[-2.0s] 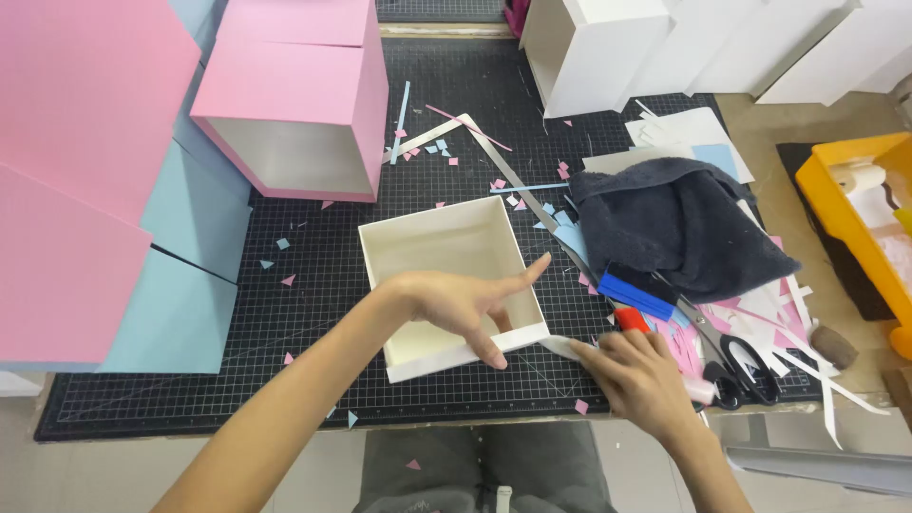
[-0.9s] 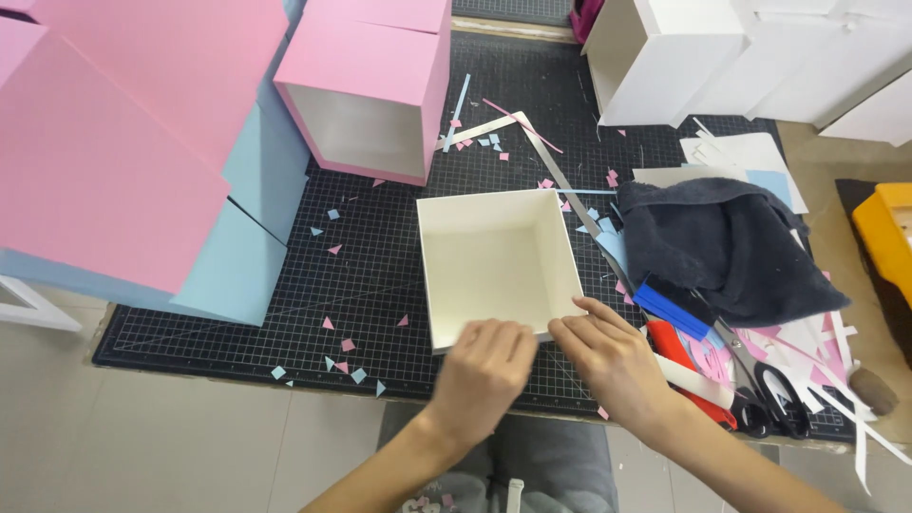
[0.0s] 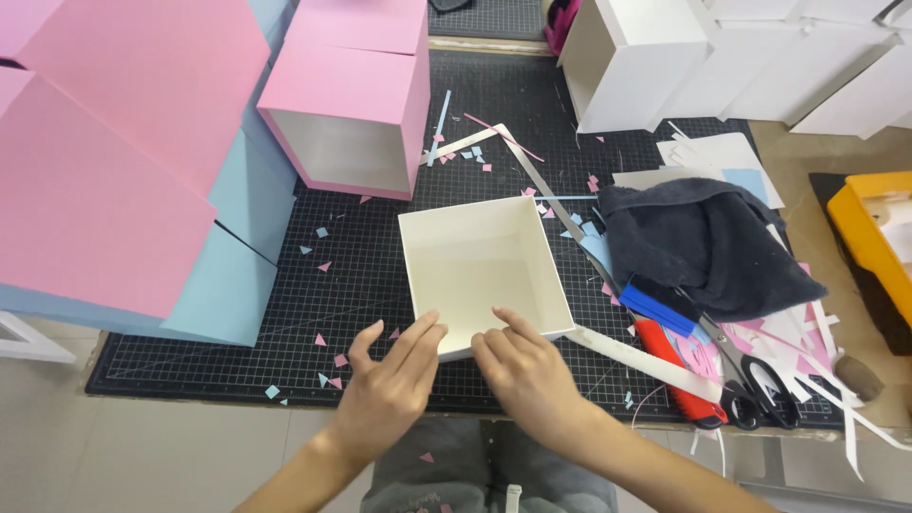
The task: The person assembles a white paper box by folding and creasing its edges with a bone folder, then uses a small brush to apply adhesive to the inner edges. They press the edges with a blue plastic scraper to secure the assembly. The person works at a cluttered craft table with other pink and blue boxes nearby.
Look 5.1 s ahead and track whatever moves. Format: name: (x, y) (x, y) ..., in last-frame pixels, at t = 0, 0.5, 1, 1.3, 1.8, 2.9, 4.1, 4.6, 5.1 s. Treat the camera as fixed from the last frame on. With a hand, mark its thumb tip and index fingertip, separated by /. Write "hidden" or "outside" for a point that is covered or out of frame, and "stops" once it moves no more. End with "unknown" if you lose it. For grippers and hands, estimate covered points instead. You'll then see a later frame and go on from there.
white paper box: (484, 276) (488, 281) (478, 271) (475, 267) (448, 286) (446, 291) (461, 274) (466, 229) (472, 226)
white bone folder: (644, 362) (638, 333) (504, 346) (502, 349) (564, 310) (558, 319) (616, 292) (574, 333) (545, 352)
left hand: (430, 348)/(437, 353) (487, 390)/(464, 379) (517, 370)/(511, 316) (490, 351)/(509, 316) (502, 335)/(518, 294) (529, 334)/(517, 327) (410, 218)/(403, 220) (537, 250)/(510, 162) (526, 258)/(517, 169)
right hand: (495, 342)/(478, 343) (647, 356)/(646, 340) (509, 386)/(514, 329) (507, 385)/(509, 332) (566, 356)/(576, 309) (546, 351)/(574, 321) (606, 317)/(622, 283) (549, 324)/(549, 296) (539, 355)/(510, 304)

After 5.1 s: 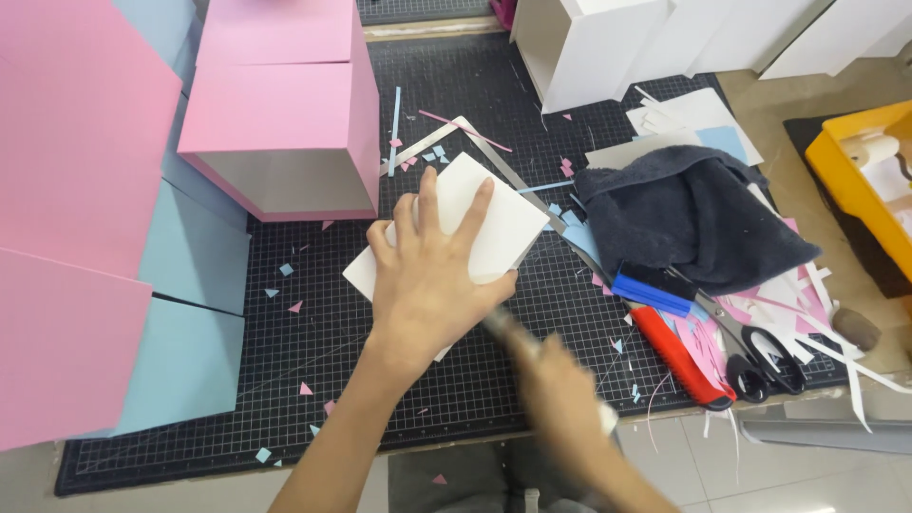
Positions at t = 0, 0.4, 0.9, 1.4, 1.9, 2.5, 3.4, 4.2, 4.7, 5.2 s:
white paper box: (447, 252) (448, 251) (445, 252) (441, 250) (448, 243) (456, 246) (465, 239) (464, 237) (456, 236) (449, 242)
white bone folder: (546, 365) (525, 384) (555, 351) (564, 325) (531, 382) (549, 365) (529, 389) (516, 397) (502, 371) (557, 318)
right hand: (540, 364)/(502, 315) (507, 381)/(468, 341) (531, 337)/(510, 299) (537, 306)/(528, 278) (518, 380)/(479, 333) (529, 362)/(518, 347) (498, 386)/(482, 357) (485, 395)/(474, 355) (497, 375)/(458, 347) (536, 294)/(529, 283)

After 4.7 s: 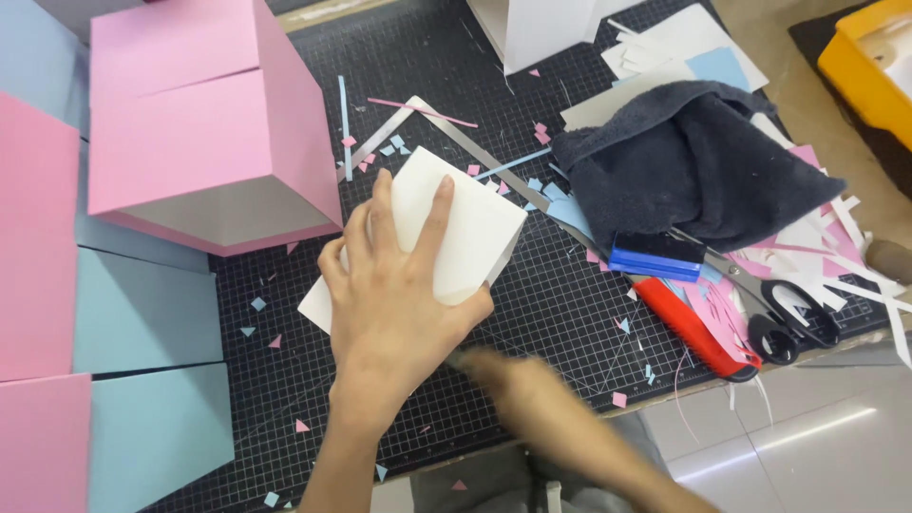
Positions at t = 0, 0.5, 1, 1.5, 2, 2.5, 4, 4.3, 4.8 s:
white paper box: (413, 256) (407, 264) (411, 260) (403, 271) (407, 282) (415, 271) (241, 7) outside outside
white bone folder: (499, 382) (552, 313) (536, 360) (501, 400) (542, 341) (529, 361) hidden hidden hidden
left hand: (482, 294)/(446, 183) (478, 299)/(440, 189) (483, 296)/(441, 184) (477, 304)/(431, 193) (472, 304)/(435, 196) (483, 290)/(453, 179) (229, 375)/(234, 331) unknown
right hand: (494, 387)/(447, 364) (524, 290)/(517, 276) (516, 354)/(487, 322) (489, 383)/(465, 360) (510, 334)/(486, 315) (530, 366)/(509, 345) (353, 113)/(342, 56) (225, 4)/outside outside

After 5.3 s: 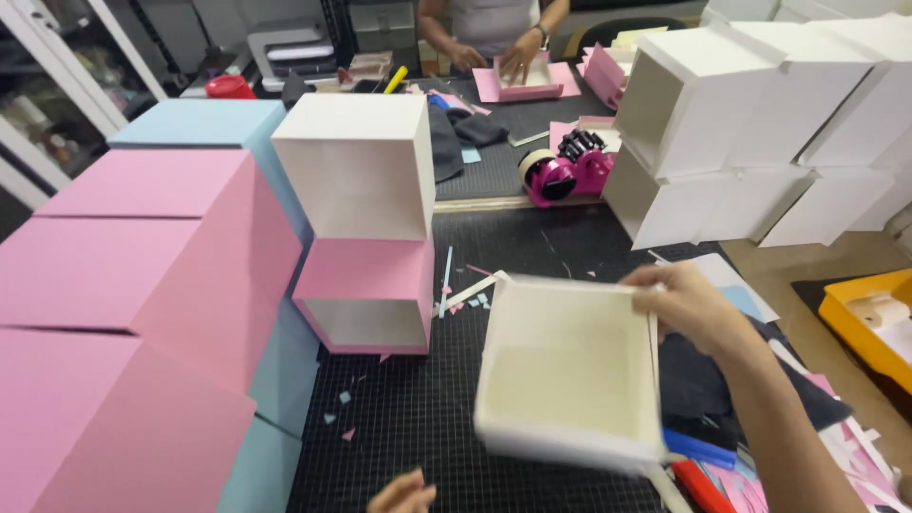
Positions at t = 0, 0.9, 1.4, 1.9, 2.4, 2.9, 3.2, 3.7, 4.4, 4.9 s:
white box with unfolded paper flaps: (570, 370) (550, 469) (564, 467) (557, 464) (541, 454) (549, 464) stops
black-handled scissors: outside outside outside outside outside (888, 472) (619, 401) (593, 390) (594, 380) (763, 438)
left hand: (420, 496)/(432, 486) (465, 461)/(427, 420) (524, 397)/(563, 357) (504, 395)/(558, 385) (608, 473)/(640, 508) (491, 402)/(471, 352) (491, 402)/(477, 362) (489, 402)/(479, 363) (491, 399)/(479, 360) (461, 450)/(505, 443)
right hand: (637, 303)/(617, 295) (629, 422)/(600, 395) outside outside outside/(815, 498) outside/(890, 484) (665, 456)/(623, 405) (641, 427)/(597, 391) (650, 413)/(604, 378) (715, 487)/(689, 429)

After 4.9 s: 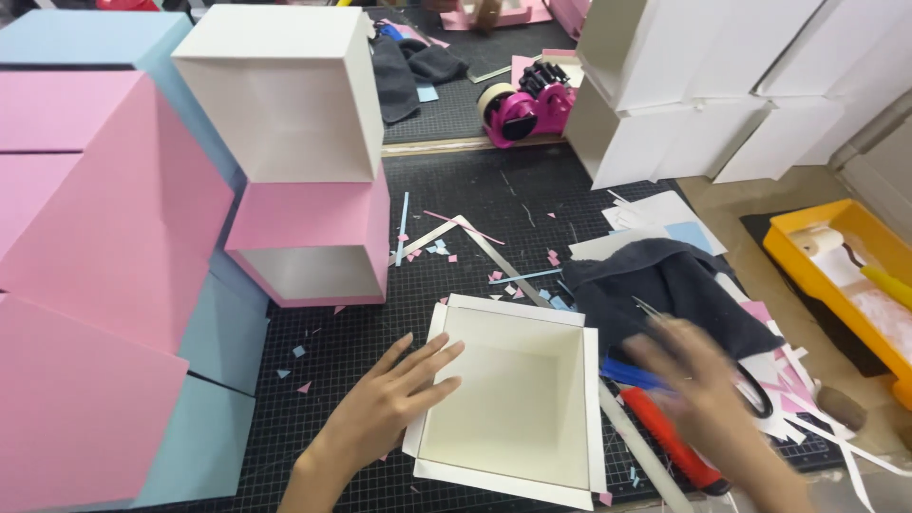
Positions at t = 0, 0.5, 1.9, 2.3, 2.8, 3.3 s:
white box with unfolded paper flaps: (506, 399) (508, 424) (518, 384) stops
black-handled scissors: (698, 356) (715, 364) (715, 364) (715, 364) (723, 371) (574, 453)
left hand: (412, 390)/(455, 380) (418, 382)/(432, 352) (515, 322)/(517, 298) (497, 431)/(500, 407) (468, 482)/(463, 481) (460, 465)/(441, 479)
right hand: (655, 406)/(633, 355) (576, 393)/(552, 373) (512, 420)/(512, 373) (704, 420)/(693, 380) (739, 432)/(734, 374) (626, 471)/(574, 447)

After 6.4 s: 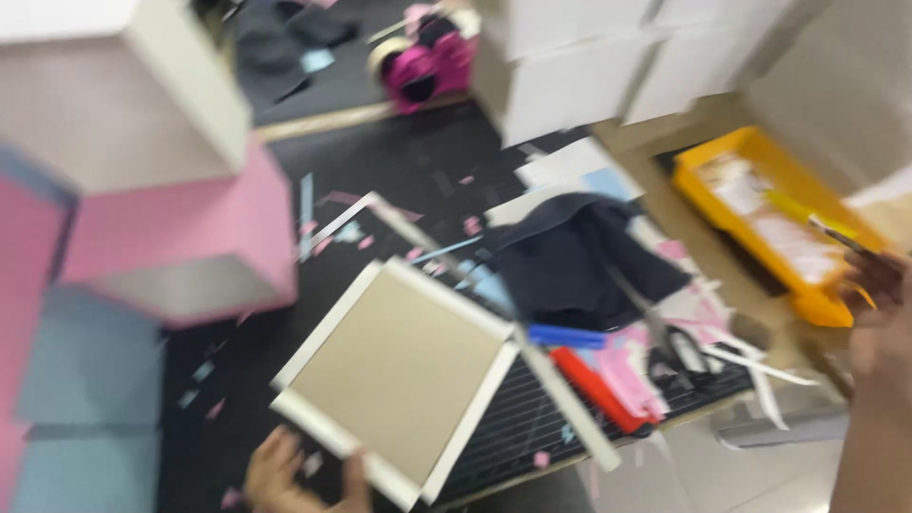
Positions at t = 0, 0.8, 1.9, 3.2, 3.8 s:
white box with unfolded paper flaps: (395, 378) (371, 401) (363, 405) (378, 398) (375, 398)
small glue brush: (862, 254) outside (572, 382) (554, 507) outside
left hand: (361, 447)/(287, 444) outside/(387, 474) outside/(379, 483) outside/(388, 471) outside/(386, 471)
right hand: (902, 264)/(880, 256) outside (516, 366)/(507, 380) (494, 485)/(484, 487) outside

